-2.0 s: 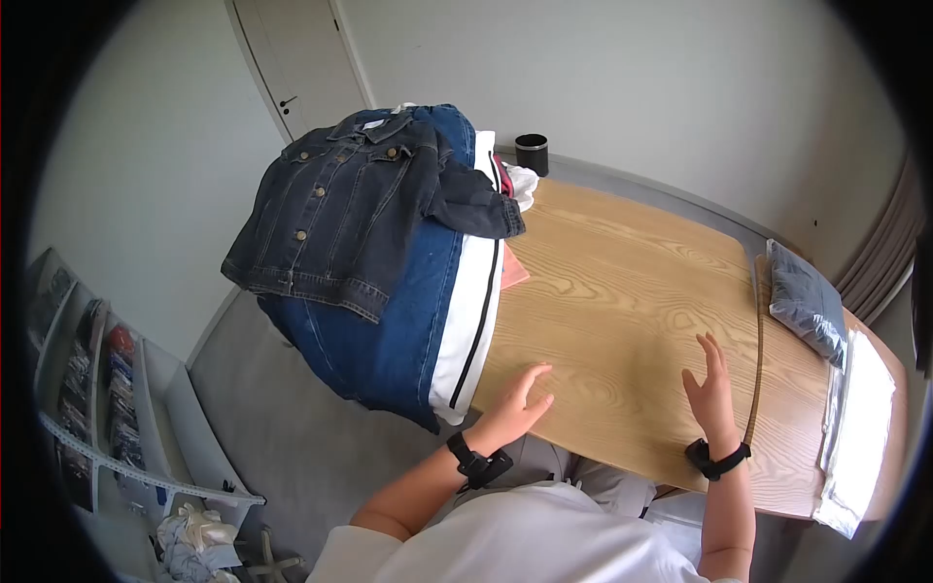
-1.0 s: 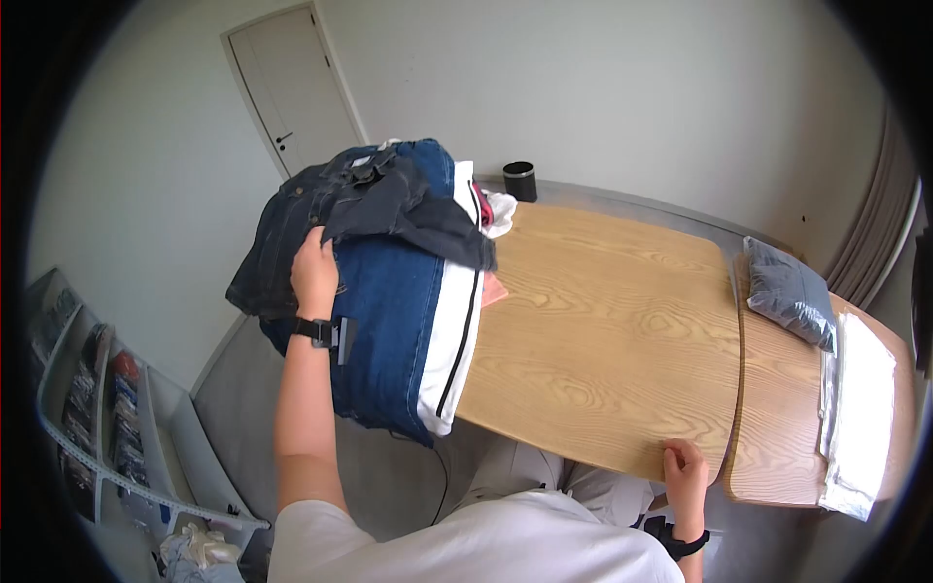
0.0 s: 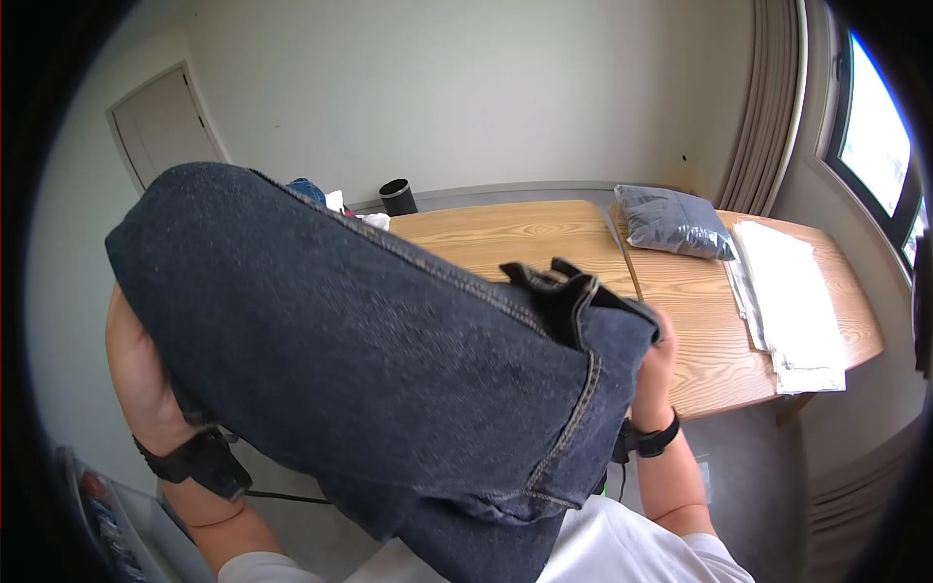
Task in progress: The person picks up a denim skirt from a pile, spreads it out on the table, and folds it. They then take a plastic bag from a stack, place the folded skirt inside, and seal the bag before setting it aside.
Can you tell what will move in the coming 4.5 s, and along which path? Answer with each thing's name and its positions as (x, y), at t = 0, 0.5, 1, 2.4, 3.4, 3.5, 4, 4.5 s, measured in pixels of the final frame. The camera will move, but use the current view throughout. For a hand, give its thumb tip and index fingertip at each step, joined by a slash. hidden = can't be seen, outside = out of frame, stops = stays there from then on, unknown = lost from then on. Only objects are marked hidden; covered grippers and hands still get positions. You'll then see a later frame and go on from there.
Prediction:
dark gray denim jacket: (379, 357) (477, 312) (506, 337) (505, 321) (509, 340) (509, 340) (506, 343) (500, 329)
left hand: (135, 267)/(171, 239) (289, 194)/(297, 184) (410, 353)/(408, 317) (414, 271)/(410, 248) (387, 399)/(372, 384) (391, 412)/(375, 405) (392, 433)/(392, 428) (394, 388)/(397, 386)
right hand: (618, 327)/(622, 306) (713, 233)/(716, 209) (579, 387)/(576, 372) (573, 381)/(572, 373) (617, 369)/(631, 369) (618, 369)/(630, 365) (626, 431)/(630, 424) (608, 431)/(603, 421)

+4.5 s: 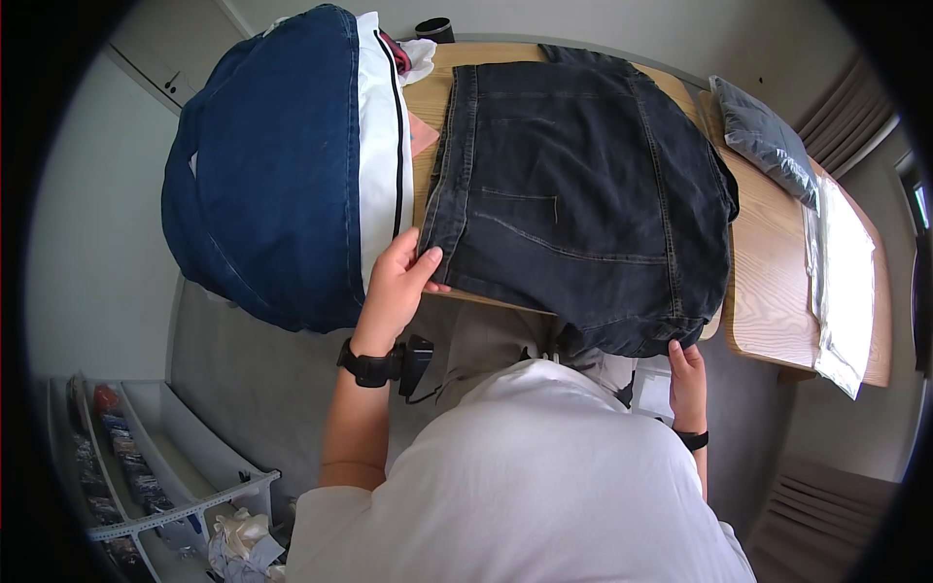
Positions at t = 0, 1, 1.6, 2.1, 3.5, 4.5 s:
dark gray denim jacket: (576, 189) (573, 200) (568, 202) (566, 206) (591, 210) (600, 162)
left hand: (441, 249)/(443, 247) (431, 306)/(437, 313) (425, 307)/(425, 310) (426, 319)/(430, 310) (398, 282)/(421, 283) (608, 184)/(597, 170)
right hand: (671, 344)/(667, 329) (726, 313)/(709, 294) (702, 325)/(688, 319) (693, 344)/(679, 331) (755, 322)/(735, 302) (652, 221)/(641, 186)

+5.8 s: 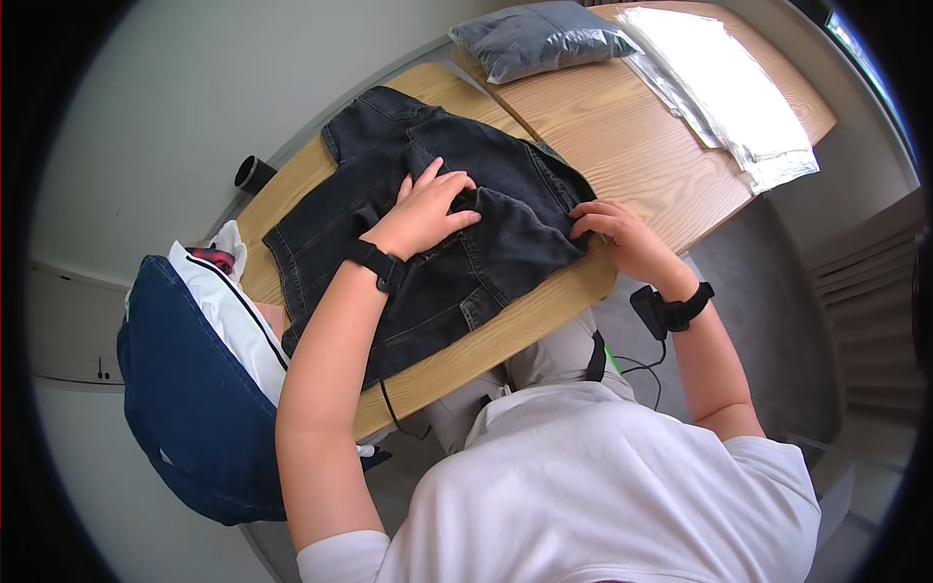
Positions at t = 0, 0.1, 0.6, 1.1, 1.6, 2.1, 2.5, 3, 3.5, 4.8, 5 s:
dark gray denim jacket: (430, 240) (437, 231) (430, 234) (400, 248) (401, 236) (403, 241) (413, 242) (417, 238) (422, 237) (384, 258) (375, 264)
left hand: (473, 209)/(471, 177) (471, 211)/(459, 189) (397, 197)/(383, 157) (306, 339)/(295, 321) (303, 324)/(291, 312) (367, 360)/(339, 316) (335, 340)/(318, 297) (436, 181)/(399, 162) (269, 211)/(268, 191) (310, 394)/(313, 376) (336, 365)/(323, 330)
right hand: (612, 244)/(579, 235) (614, 246)/(584, 238) (554, 237)/(568, 227) (532, 224)/(542, 198) (507, 186)/(518, 181) (443, 295)/(434, 252) (569, 211)/(561, 192) (556, 230)/(566, 223) (555, 240)/(560, 225) (562, 244)/(557, 222) (479, 285)/(444, 244)

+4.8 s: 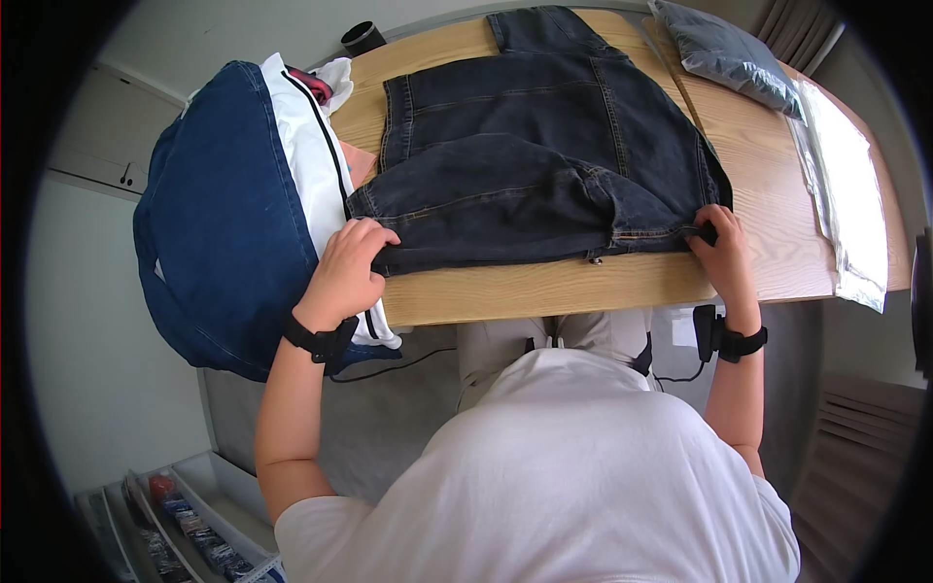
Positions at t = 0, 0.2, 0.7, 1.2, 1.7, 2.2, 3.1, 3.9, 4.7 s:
dark gray denim jacket: (539, 160) (544, 158) (549, 154) (547, 184) (536, 173) (543, 191) (542, 219) (569, 209) (574, 200)
left hand: (375, 261)/(390, 243) (436, 241)/(441, 197) (432, 255)/(436, 200) (432, 310)/(434, 250) (368, 99)/(372, 84) (421, 119)/(417, 105) (391, 211)/(416, 198) (502, 269)/(512, 248) (581, 312)/(629, 274)
right hand: (693, 242)/(700, 221) (633, 236)/(631, 180) (592, 243)/(598, 194) (630, 294)/(629, 236) (604, 12)/(618, 17) (572, 56)/(590, 54) (670, 153)/(648, 157) (667, 195)/(643, 174) (682, 138)/(672, 126)

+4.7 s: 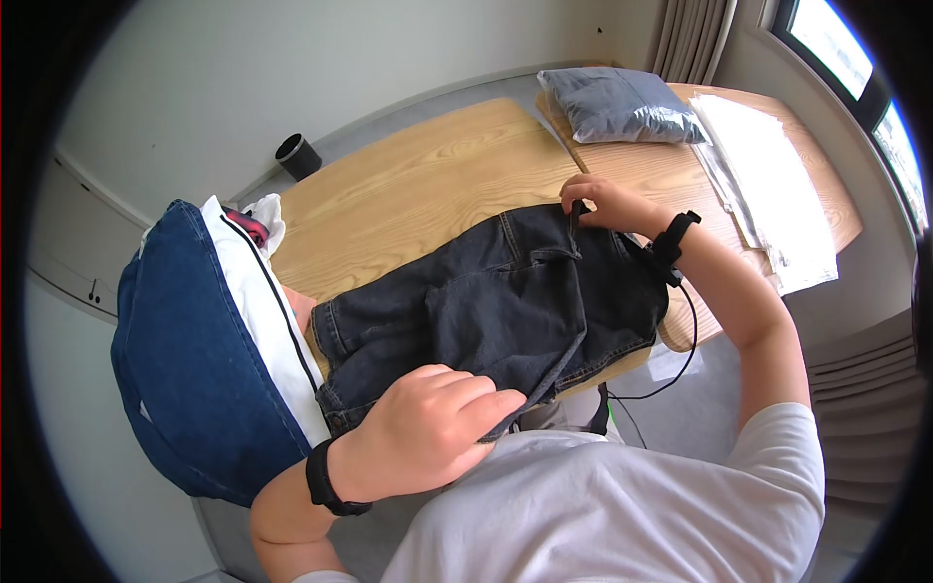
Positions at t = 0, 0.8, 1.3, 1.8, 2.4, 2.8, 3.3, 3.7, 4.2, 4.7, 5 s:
dark gray denim jacket: (488, 313) (480, 332) (477, 330) (473, 332) (476, 332) (472, 332) (474, 332) (471, 333) (495, 328) stops
left hand: (488, 435)/(517, 400) (358, 340)/(362, 319) (370, 346)/(406, 316) (374, 352)/(411, 315) (374, 340)/(401, 308) (342, 338)/(343, 324) (357, 345)/(352, 327) (334, 338)/(334, 332) (445, 437)/(450, 367) (442, 422)/(464, 362) (432, 465)/(456, 431)
right hand: (580, 219)/(568, 211) (549, 408)/(492, 416) (605, 301)/(576, 273) (586, 314)/(572, 276) (592, 321)/(593, 272) (598, 319)/(602, 268) (598, 317)/(602, 264) (606, 312)/(612, 262) (564, 395)/(547, 370) (523, 369)/(497, 335) (596, 226)/(566, 187)

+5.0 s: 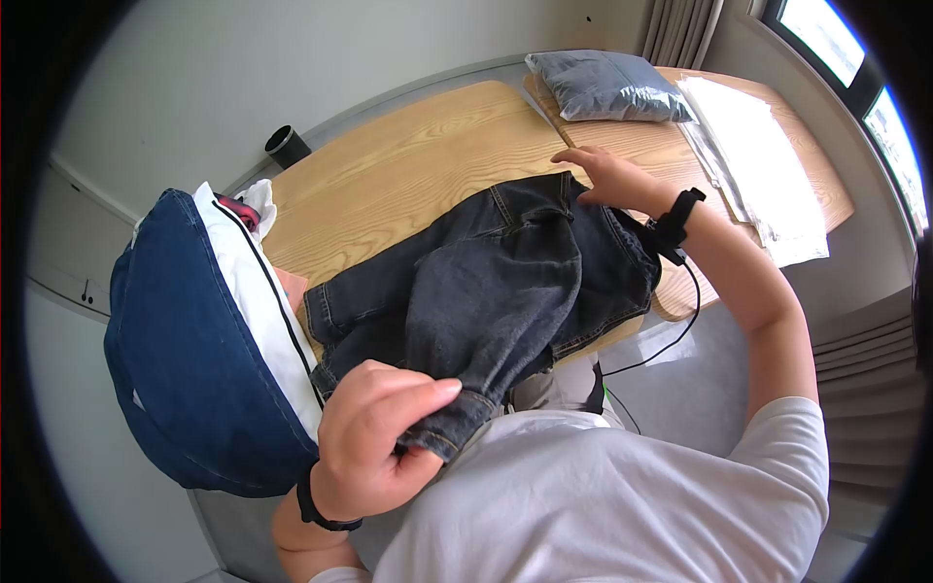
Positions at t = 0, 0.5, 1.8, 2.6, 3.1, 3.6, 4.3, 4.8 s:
dark gray denim jacket: (481, 291) (487, 291) (441, 305) (451, 320) (467, 316) (477, 306) (483, 304) (509, 299)
left hand: (424, 421)/(447, 375) (477, 498)/(498, 465) (399, 445)/(419, 416) (336, 351)/(359, 330) (325, 328)/(339, 300) (346, 323)/(346, 290) (348, 321)/(342, 285) (563, 415)/(498, 293)
right hand: (583, 197)/(554, 160) (569, 183)/(554, 176) (515, 286)/(500, 275) (551, 270)/(547, 273) (585, 204)/(534, 187) (586, 185)/(564, 177) (630, 240)/(595, 232) (544, 336)/(512, 316)

